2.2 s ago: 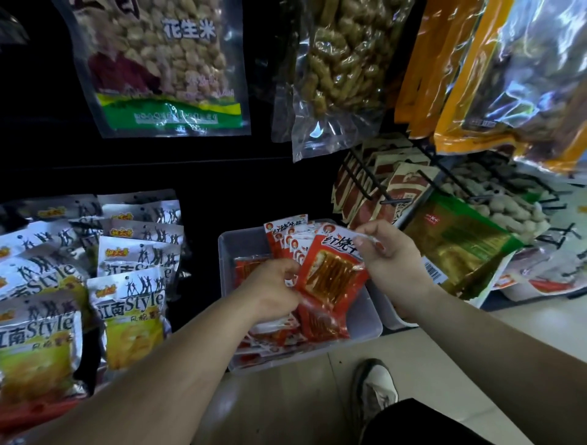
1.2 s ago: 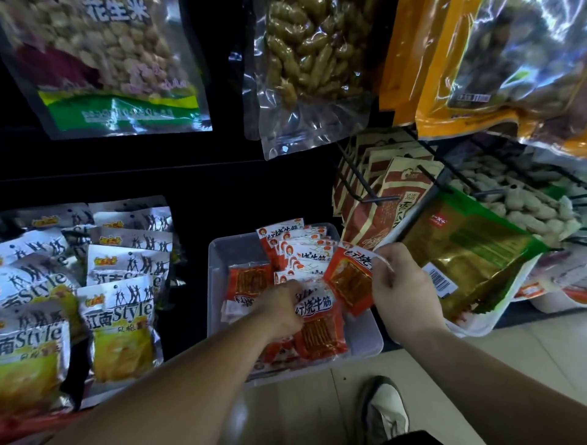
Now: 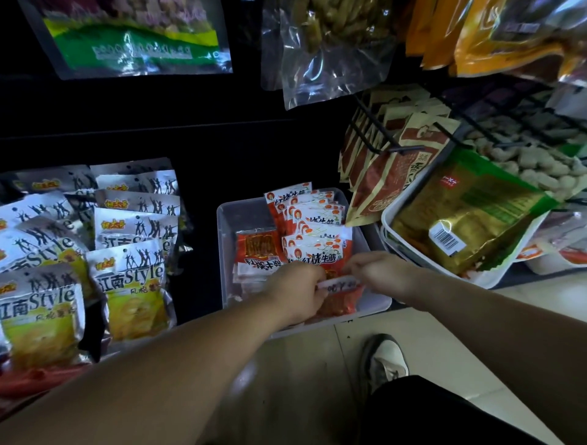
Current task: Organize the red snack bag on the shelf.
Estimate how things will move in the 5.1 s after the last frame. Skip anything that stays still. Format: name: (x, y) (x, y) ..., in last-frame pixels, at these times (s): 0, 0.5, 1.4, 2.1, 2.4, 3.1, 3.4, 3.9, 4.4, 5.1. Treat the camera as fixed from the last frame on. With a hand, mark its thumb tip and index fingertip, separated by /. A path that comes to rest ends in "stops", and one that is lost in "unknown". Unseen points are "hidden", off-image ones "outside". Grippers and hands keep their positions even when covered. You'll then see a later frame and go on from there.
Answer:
red snack packet with white top: (338, 295) (349, 305) (320, 278) (317, 272) (321, 267) (317, 267) (330, 278) (330, 231) (315, 199) (337, 251)
left hand: (326, 286)/(321, 289) (356, 315)/(339, 319) (287, 272)/(298, 265) (296, 273)/(292, 262) (299, 250)/(301, 245) (304, 209)/(307, 195) (319, 242)/(320, 210) (317, 224)/(314, 170) (308, 245)/(287, 152) (304, 212)/(295, 186)
right hand: (354, 269)/(341, 276) (343, 267)/(342, 293) (324, 264)/(321, 242) (333, 251)/(322, 255) (334, 225)/(352, 234) (327, 235)/(347, 231) (350, 221)/(359, 185) (356, 219)/(366, 142) (326, 261)/(332, 165) (344, 217)/(341, 146)

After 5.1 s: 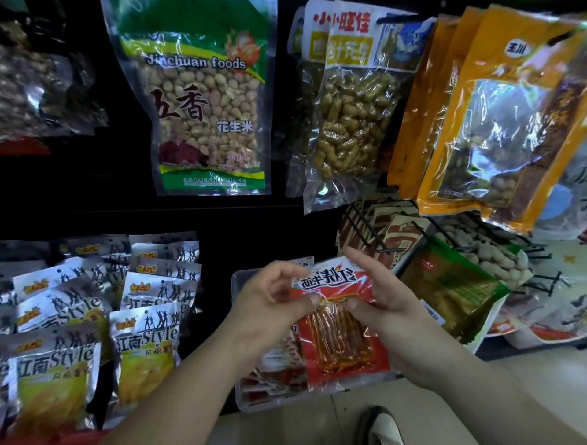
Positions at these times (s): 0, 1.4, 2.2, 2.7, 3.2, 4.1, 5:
red snack packet with white top: (339, 325) (316, 316) (318, 338) hidden hidden hidden hidden
red snack packet with white top: hidden hidden hidden (314, 336) (319, 331) (321, 340) (333, 287)
left hand: (318, 296)/(312, 276) (300, 312)/(325, 292) (288, 341)/(302, 306) (270, 332)/(282, 304) (282, 322)/(285, 302) (320, 306)/(328, 278) (326, 314)/(327, 272)
right hand: (347, 300)/(345, 251) (333, 297)/(333, 275) (344, 344)/(334, 354) (307, 322)/(307, 305) (345, 311)/(320, 302) (351, 286)/(348, 277) (342, 332)/(344, 260)

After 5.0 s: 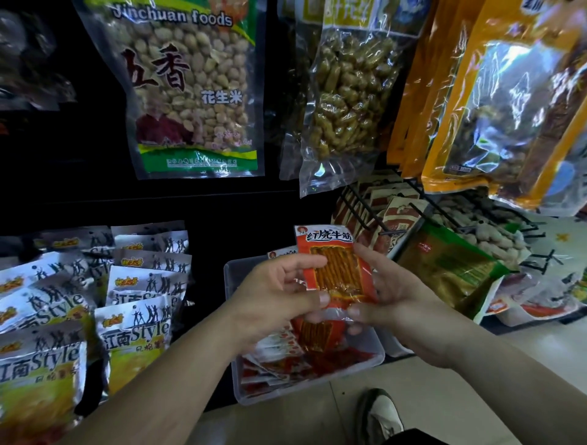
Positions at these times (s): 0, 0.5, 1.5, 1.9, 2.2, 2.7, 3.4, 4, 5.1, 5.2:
red snack packet with white top: (334, 273) (347, 267) (338, 277) (326, 288) (325, 295) (316, 317) hidden hidden hidden hidden
red snack packet with white top: hidden hidden hidden hidden hidden hidden (317, 320) (317, 303) (327, 287) (321, 280)
left hand: (327, 301)/(327, 258) (354, 312)/(345, 294) (327, 302)/(328, 262) (349, 290)/(340, 256) (303, 304)/(320, 293) (284, 313)/(295, 294) (294, 309)/(300, 290) (302, 309)/(292, 276) (316, 297)/(316, 251) (315, 295)/(310, 243)
right hand: (345, 319)/(344, 244) (342, 270)/(337, 236) (352, 318)/(351, 241) (337, 320)/(332, 243) (338, 276)/(351, 231) (342, 313)/(339, 314) (320, 309)/(320, 294) (326, 284)/(318, 271) (334, 292)/(342, 242) (330, 325)/(330, 253)

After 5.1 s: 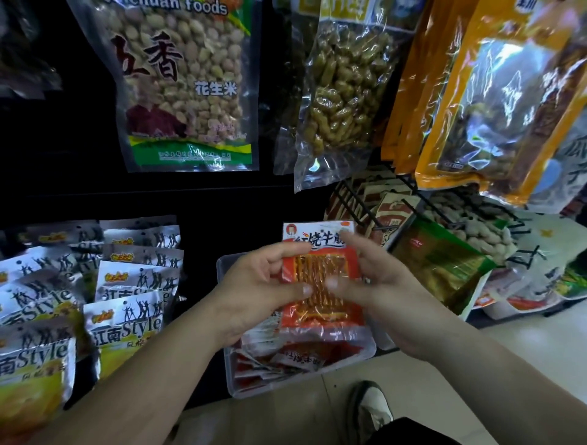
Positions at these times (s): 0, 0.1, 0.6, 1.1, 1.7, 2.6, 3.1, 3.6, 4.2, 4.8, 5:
red snack packet with white top: (321, 282) (315, 275) (302, 252) (334, 301) (323, 264) (329, 298) (315, 310) (315, 310) (315, 310) (315, 310) hidden
left hand: (310, 291)/(310, 247) (309, 289)/(305, 238) (313, 299)/(295, 226) (316, 286)/(312, 261) (321, 301)/(312, 244) (300, 307)/(316, 301) (290, 368)/(308, 348) (301, 340)/(304, 335) (310, 358)/(327, 358) (305, 344)/(312, 344) (298, 320)/(305, 317)
right hand: (329, 287)/(336, 237) (324, 319)/(324, 249) (327, 289)/(334, 234) (346, 274)/(343, 233) (334, 307)/(341, 235) (336, 276)/(329, 273) (320, 331)/(320, 338) (328, 328)/(323, 334) (348, 356)/(353, 367) (319, 324)/(313, 333) (318, 301)/(315, 285)

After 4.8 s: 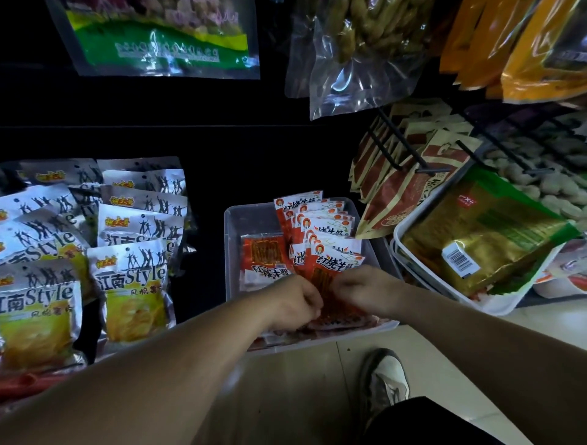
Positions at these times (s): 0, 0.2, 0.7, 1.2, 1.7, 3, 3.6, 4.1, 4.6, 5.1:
red snack packet with white top: hidden (331, 282) (324, 273) (326, 271) (343, 280) (331, 207) (348, 260) (348, 239) (335, 227) (327, 243)
left hand: (317, 308)/(325, 309) (310, 282)/(319, 279) (320, 312)/(327, 310) (321, 271)/(314, 247) (325, 255)/(287, 226) (335, 274)/(351, 217) (316, 244)/(320, 203) (328, 276)/(330, 191) (360, 246)/(346, 203) (295, 257)/(296, 246)
right hand: (334, 289)/(326, 297) (336, 263)/(334, 244) (341, 250)/(335, 251) (334, 251)/(340, 253) (373, 236)/(393, 214) (351, 226)/(353, 177) (375, 227)/(392, 146) (360, 241)/(381, 175) (349, 277)/(346, 184) (342, 218)/(348, 226)

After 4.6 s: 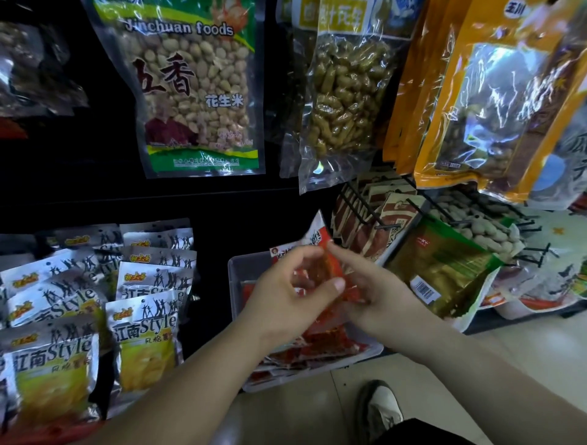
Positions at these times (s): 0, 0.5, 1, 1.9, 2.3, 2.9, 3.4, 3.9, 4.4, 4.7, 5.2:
red snack packet with white top: (323, 271) (318, 283) (321, 307) hidden hidden hidden hidden hidden hidden hidden hidden
red snack packet with white top: hidden hidden hidden (314, 304) (323, 303) (341, 294) (311, 255) (331, 287) (337, 287) (326, 265) (314, 287)
left hand: (341, 283)/(329, 253) (294, 295)/(295, 286) (302, 319)/(312, 304) (305, 300)/(303, 292) (305, 278)/(307, 238) (328, 292)/(327, 239) (320, 288)/(308, 228) (313, 268)/(307, 243) (323, 302)/(325, 253) (324, 306)/(310, 232) (304, 318)/(314, 266)
right hand: (336, 307)/(328, 240) (328, 262)/(332, 268) (323, 307)/(325, 316) (308, 285)/(312, 271) (333, 270)/(331, 255) (352, 253)/(353, 237) (336, 278)/(340, 240) (345, 266)/(337, 231) (342, 266)/(345, 234) (336, 318)/(336, 231) (331, 265)/(324, 263)

